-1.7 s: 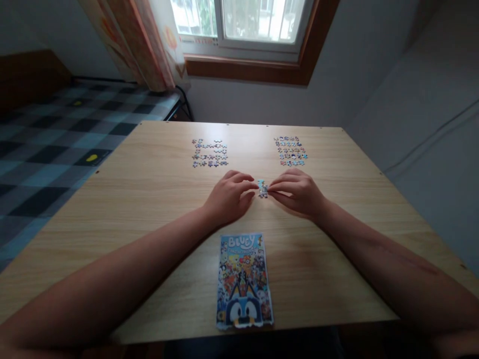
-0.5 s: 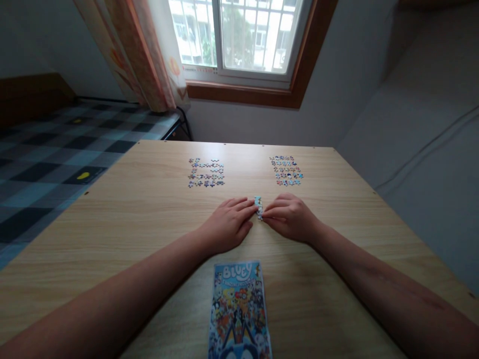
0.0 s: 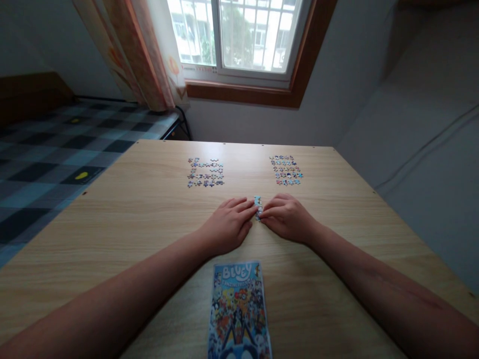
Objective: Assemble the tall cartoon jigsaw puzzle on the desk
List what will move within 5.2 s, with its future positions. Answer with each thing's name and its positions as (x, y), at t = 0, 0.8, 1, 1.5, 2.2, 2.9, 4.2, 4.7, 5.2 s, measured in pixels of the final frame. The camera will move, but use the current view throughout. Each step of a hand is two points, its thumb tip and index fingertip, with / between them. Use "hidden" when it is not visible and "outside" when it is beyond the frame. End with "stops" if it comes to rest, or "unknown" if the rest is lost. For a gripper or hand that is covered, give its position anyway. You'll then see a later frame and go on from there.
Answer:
small jigsaw piece: (193, 171) (193, 171) (193, 171) (193, 171) (193, 171) (191, 173) hidden (238, 225) (254, 219)
left hand: (252, 222)/(260, 211) (257, 221)/(265, 214) (256, 221)/(265, 213) (252, 222)/(262, 215) (247, 225)/(259, 214) (186, 179)/(188, 172) (190, 209)/(194, 211) (229, 229)/(235, 226) (248, 222)/(255, 220)
right hand: (262, 220)/(260, 222) (271, 212)/(266, 214) (270, 212)/(265, 214) (269, 214)/(264, 216) (267, 214)/(260, 217) (267, 210)/(261, 213) (268, 208)/(262, 213) (266, 211)/(258, 213) (262, 213)/(255, 217)

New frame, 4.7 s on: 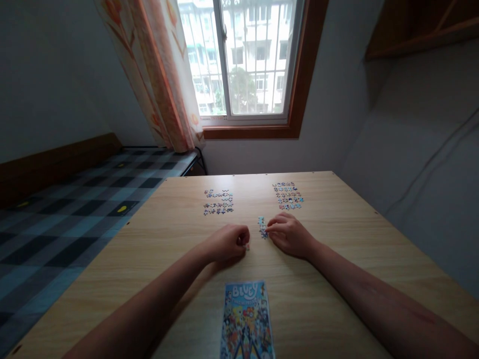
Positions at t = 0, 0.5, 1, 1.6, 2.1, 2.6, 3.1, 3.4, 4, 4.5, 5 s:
small jigsaw piece: (247, 246) (261, 241) (263, 240) (265, 240) (264, 238) (264, 239) (266, 238) (267, 236) (267, 235) (263, 236) (263, 236)
left hand: (240, 251)/(245, 247) (256, 244)/(263, 242) (260, 240)/(264, 239) (263, 241)/(265, 242) (263, 241)/(264, 242) (259, 243)/(264, 240) (257, 241)/(264, 237) (259, 241)/(264, 238) (260, 240)/(265, 235) (247, 242)/(251, 248) (229, 227)/(232, 233)
right hand: (271, 233)/(264, 235) (268, 235)/(262, 239) (266, 237)/(262, 238) (267, 238)/(263, 238) (267, 238)/(263, 238) (273, 227)/(271, 230) (272, 233)/(271, 238) (273, 237)/(273, 242) (273, 236)/(274, 242) (272, 235)/(270, 240) (272, 234)/(269, 239)

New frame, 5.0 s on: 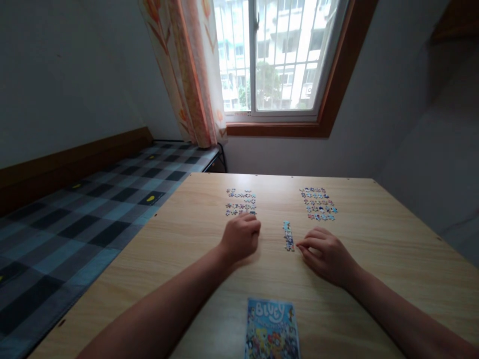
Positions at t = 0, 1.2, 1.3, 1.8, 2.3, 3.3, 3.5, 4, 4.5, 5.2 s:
small jigsaw piece: (229, 207) hidden hidden (276, 254) (276, 253) (291, 251) (291, 251) (293, 251) stops
left hand: (253, 231)/(255, 238) (238, 249)/(239, 251) (252, 251)/(253, 258) (275, 255)/(269, 256) (273, 254)/(272, 254) (289, 254)/(291, 249) (289, 253)/(291, 249) (291, 254)/(291, 250) (291, 255)/(289, 252) (291, 258)/(292, 251)

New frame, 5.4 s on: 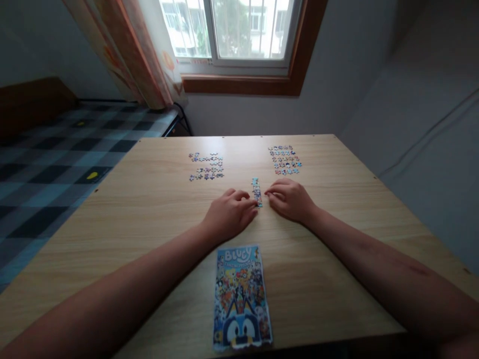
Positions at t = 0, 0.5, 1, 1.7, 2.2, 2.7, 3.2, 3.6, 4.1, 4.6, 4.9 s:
left hand: (257, 210)/(258, 204) (244, 191)/(231, 209) (238, 190)/(237, 209) (237, 192)/(231, 211) (237, 192)/(232, 211) (237, 190)/(235, 210) (238, 190)/(235, 210) (238, 191)/(234, 211) (245, 207)/(250, 207) stops

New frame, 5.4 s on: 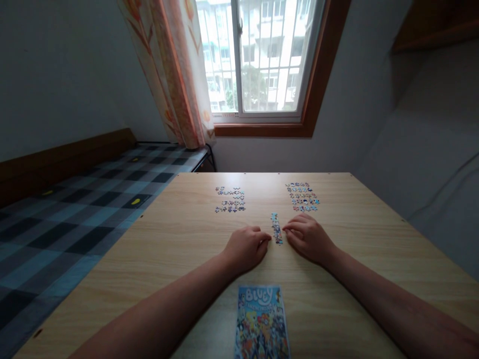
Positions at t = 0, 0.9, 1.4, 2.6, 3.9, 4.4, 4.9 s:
small jigsaw piece: (242, 198) (242, 198) hidden (265, 239) (280, 244) stops
left hand: (267, 241)/(271, 242) (264, 236)/(268, 228) (248, 203)/(242, 198) (260, 236)/(264, 235) (275, 242)/(278, 243) (278, 244)/(279, 246) (282, 245)/(280, 246)
right hand: (287, 231)/(283, 234) (287, 229)/(282, 232) (286, 228)/(282, 232) (285, 233)/(280, 234) (286, 235)/(278, 239) (285, 240)/(279, 241) (282, 240)/(278, 240)

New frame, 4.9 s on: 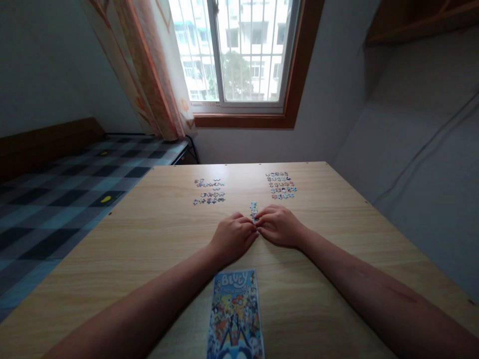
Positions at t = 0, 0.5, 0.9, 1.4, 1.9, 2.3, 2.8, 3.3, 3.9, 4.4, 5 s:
left hand: (258, 233)/(257, 235) (259, 234)/(257, 237) (258, 233)/(257, 233) (255, 230)/(258, 230) (254, 227)/(258, 226) (253, 228)/(256, 227) (243, 227)/(245, 229) (177, 193)/(183, 193) (183, 189)/(181, 186) (177, 186)/(178, 187) (209, 193)/(210, 193)
right hand: (259, 229)/(255, 229) (261, 227)/(255, 229) (260, 228)/(255, 229) (262, 228)/(259, 230) (262, 229)/(260, 232) (263, 222)/(260, 226) (261, 221)/(259, 226) stops

